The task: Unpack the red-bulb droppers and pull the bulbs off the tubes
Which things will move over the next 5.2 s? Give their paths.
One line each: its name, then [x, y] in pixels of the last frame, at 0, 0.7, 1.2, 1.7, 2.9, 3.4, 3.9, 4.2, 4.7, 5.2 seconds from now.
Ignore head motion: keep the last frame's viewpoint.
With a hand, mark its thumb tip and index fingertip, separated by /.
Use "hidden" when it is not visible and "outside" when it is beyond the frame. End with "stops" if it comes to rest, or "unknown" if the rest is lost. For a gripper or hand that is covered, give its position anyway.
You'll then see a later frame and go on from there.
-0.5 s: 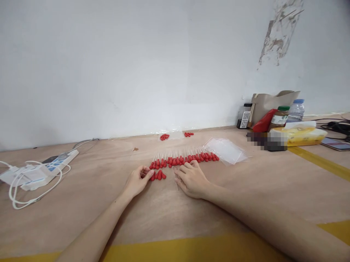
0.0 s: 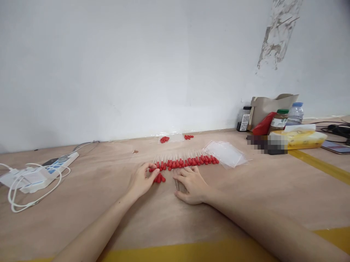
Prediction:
red rubber dropper bulb: hidden hidden hidden [167, 162] [180, 190] [179, 193] [155, 175] [137, 168] [151, 174] hidden
clear glass dropper tube: hidden hidden hidden [178, 155] [189, 190] [189, 191] [200, 178] [196, 166] [194, 171] [188, 181]
left hand: [158, 170]/[156, 169] [174, 159]/[168, 165] [172, 160]/[168, 168] [169, 162]/[167, 166] [179, 191]/[178, 192] [176, 192]/[178, 193] [153, 177]/[158, 176] [138, 170]/[141, 166] [157, 175]/[153, 175] [158, 171]/[156, 172]
right hand: [176, 195]/[173, 180] [187, 170]/[193, 170] [186, 172]/[188, 171] [192, 160]/[193, 155] [190, 189]/[191, 190] [191, 190]/[193, 191] [200, 177]/[200, 181] [201, 167]/[196, 164] [195, 171]/[193, 174] [188, 181]/[194, 181]

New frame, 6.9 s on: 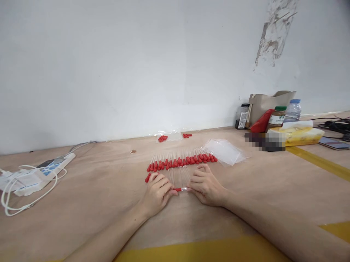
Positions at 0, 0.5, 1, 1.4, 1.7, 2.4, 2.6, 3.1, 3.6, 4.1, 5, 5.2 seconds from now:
red rubber dropper bulb: [177, 190] [169, 188] [140, 172] [143, 179] [144, 179] hidden hidden hidden [144, 181] [144, 181] hidden hidden
clear glass dropper tube: [187, 189] [191, 187] [194, 169] [190, 176] [189, 179] hidden hidden hidden hidden hidden hidden hidden
red rubber dropper bulb: hidden hidden hidden hidden hidden hidden hidden [164, 158] [175, 181] [177, 189] [145, 173] [144, 175]
clear glass dropper tube: hidden hidden hidden hidden hidden hidden hidden [167, 148] [187, 180] [187, 188] [194, 170] [189, 172]
left hand: [178, 191]/[174, 192] [165, 187]/[166, 190] [142, 173]/[140, 171] [147, 174]/[144, 177] [148, 173]/[145, 175] [163, 167]/[160, 170] [178, 167]/[171, 165] [165, 161]/[162, 162] [171, 183]/[170, 183] [178, 190]/[176, 189] [148, 171]/[145, 166] [150, 173]/[145, 171]
right hand: [188, 188]/[191, 190] [197, 182]/[199, 186] [198, 170]/[194, 171] [191, 176]/[192, 178] [189, 177]/[191, 179] [190, 178]/[186, 172] [191, 178]/[186, 172] [193, 174]/[191, 169] [189, 184]/[185, 177] [188, 187]/[188, 188] [194, 170]/[190, 170] [190, 172]/[189, 174]

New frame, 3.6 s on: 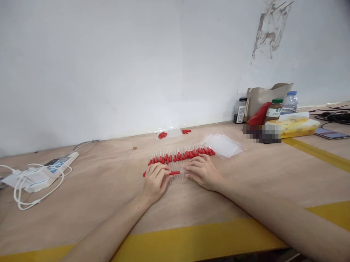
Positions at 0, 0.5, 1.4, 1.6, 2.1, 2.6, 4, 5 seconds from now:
red rubber dropper bulb: [174, 173] [176, 181] [146, 167] [145, 170] hidden hidden hidden hidden
clear glass dropper tube: [186, 172] [185, 180] [192, 163] [188, 165] [184, 172] hidden hidden hidden
red rubber dropper bulb: hidden hidden hidden hidden hidden [176, 154] [174, 181] [146, 167]
clear glass dropper tube: hidden hidden hidden hidden hidden hidden [184, 179] [188, 167]
left hand: [170, 176]/[170, 175] [177, 181]/[175, 181] [149, 166]/[146, 162] [151, 167]/[146, 166] [152, 164]/[150, 163] [183, 153]/[177, 158] [176, 182]/[175, 181] [152, 167]/[148, 166]
right hand: [187, 175]/[184, 169] [187, 179]/[186, 179] [192, 163]/[188, 163] [189, 165]/[187, 167] [181, 176]/[185, 171] [195, 165]/[195, 168] [185, 178]/[185, 180] [189, 167]/[186, 169]

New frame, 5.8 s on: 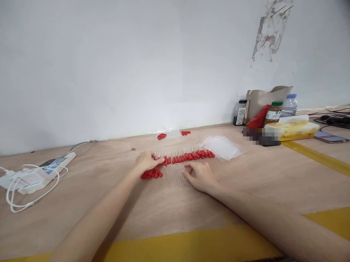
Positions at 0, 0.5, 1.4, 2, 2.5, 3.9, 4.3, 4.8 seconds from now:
red rubber dropper bulb: hidden [156, 158] [173, 175] [176, 182] [165, 178] [139, 173] [140, 174] hidden
left hand: [162, 160]/[155, 162] [160, 157]/[156, 162] [174, 177]/[174, 173] [174, 182]/[175, 182] [164, 179]/[166, 180] [144, 166]/[141, 170] [144, 167]/[140, 170] [160, 160]/[152, 164]
right hand: [185, 171]/[184, 168] [190, 166]/[190, 165] [185, 177]/[181, 175] [186, 179]/[188, 183] [192, 172]/[192, 175] [185, 174]/[184, 173] [184, 172]/[184, 170] [191, 163]/[191, 167]

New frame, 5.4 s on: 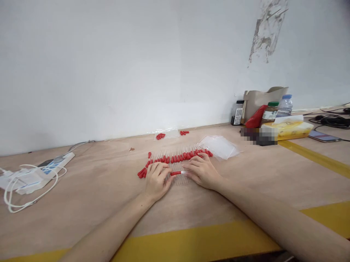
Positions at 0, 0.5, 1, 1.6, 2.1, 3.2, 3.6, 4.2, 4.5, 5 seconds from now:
red rubber dropper bulb: [175, 173] [176, 177] [158, 168] [142, 169] hidden hidden hidden hidden hidden hidden
clear glass dropper tube: [186, 172] [186, 176] [195, 163] [187, 171] [186, 173] hidden hidden hidden hidden hidden
red rubber dropper bulb: hidden hidden hidden hidden [150, 164] [166, 167] [173, 172] [159, 168] [135, 157] [140, 169]
clear glass dropper tube: hidden hidden hidden hidden hidden [179, 161] [183, 172] [196, 164] [189, 163] [188, 170]
left hand: [174, 174]/[172, 172] [177, 179]/[177, 177] [158, 169]/[162, 168] [147, 168]/[143, 168] [149, 160]/[143, 166] [166, 168]/[165, 169] [172, 175]/[173, 172] [160, 172]/[164, 170] [138, 159]/[139, 154] [143, 163]/[142, 167]
right hand: [186, 174]/[182, 167] [185, 177]/[185, 179] [193, 165]/[193, 169] [188, 167]/[185, 169] [187, 166]/[185, 168] [194, 155]/[193, 151] [183, 173]/[179, 171] [192, 164]/[190, 167] [192, 164]/[189, 165] [189, 168]/[189, 171]

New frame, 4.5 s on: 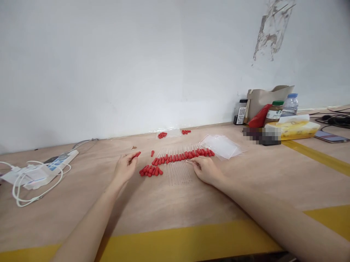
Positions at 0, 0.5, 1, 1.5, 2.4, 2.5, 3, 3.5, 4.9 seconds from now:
red rubber dropper bulb: [137, 155] [142, 167] [143, 168] hidden hidden hidden hidden hidden hidden
clear glass dropper tube: [191, 162] [190, 169] [192, 171] hidden hidden hidden hidden hidden hidden
red rubber dropper bulb: [154, 162] [154, 162] [154, 162] [152, 152] [177, 176] [177, 177] [143, 158] [146, 160] hidden
clear glass dropper tube: hidden hidden hidden [158, 147] [185, 176] [186, 177] [192, 159] [193, 162] [192, 168]
left hand: [139, 157]/[141, 152] [145, 161]/[144, 165] unknown
right hand: [194, 163]/[190, 164] [190, 167]/[190, 170] [193, 161]/[191, 164] [194, 159]/[193, 159] [186, 176]/[182, 177] [186, 177]/[183, 178] [194, 162]/[190, 163] [198, 164]/[193, 164] [194, 165]/[192, 162]

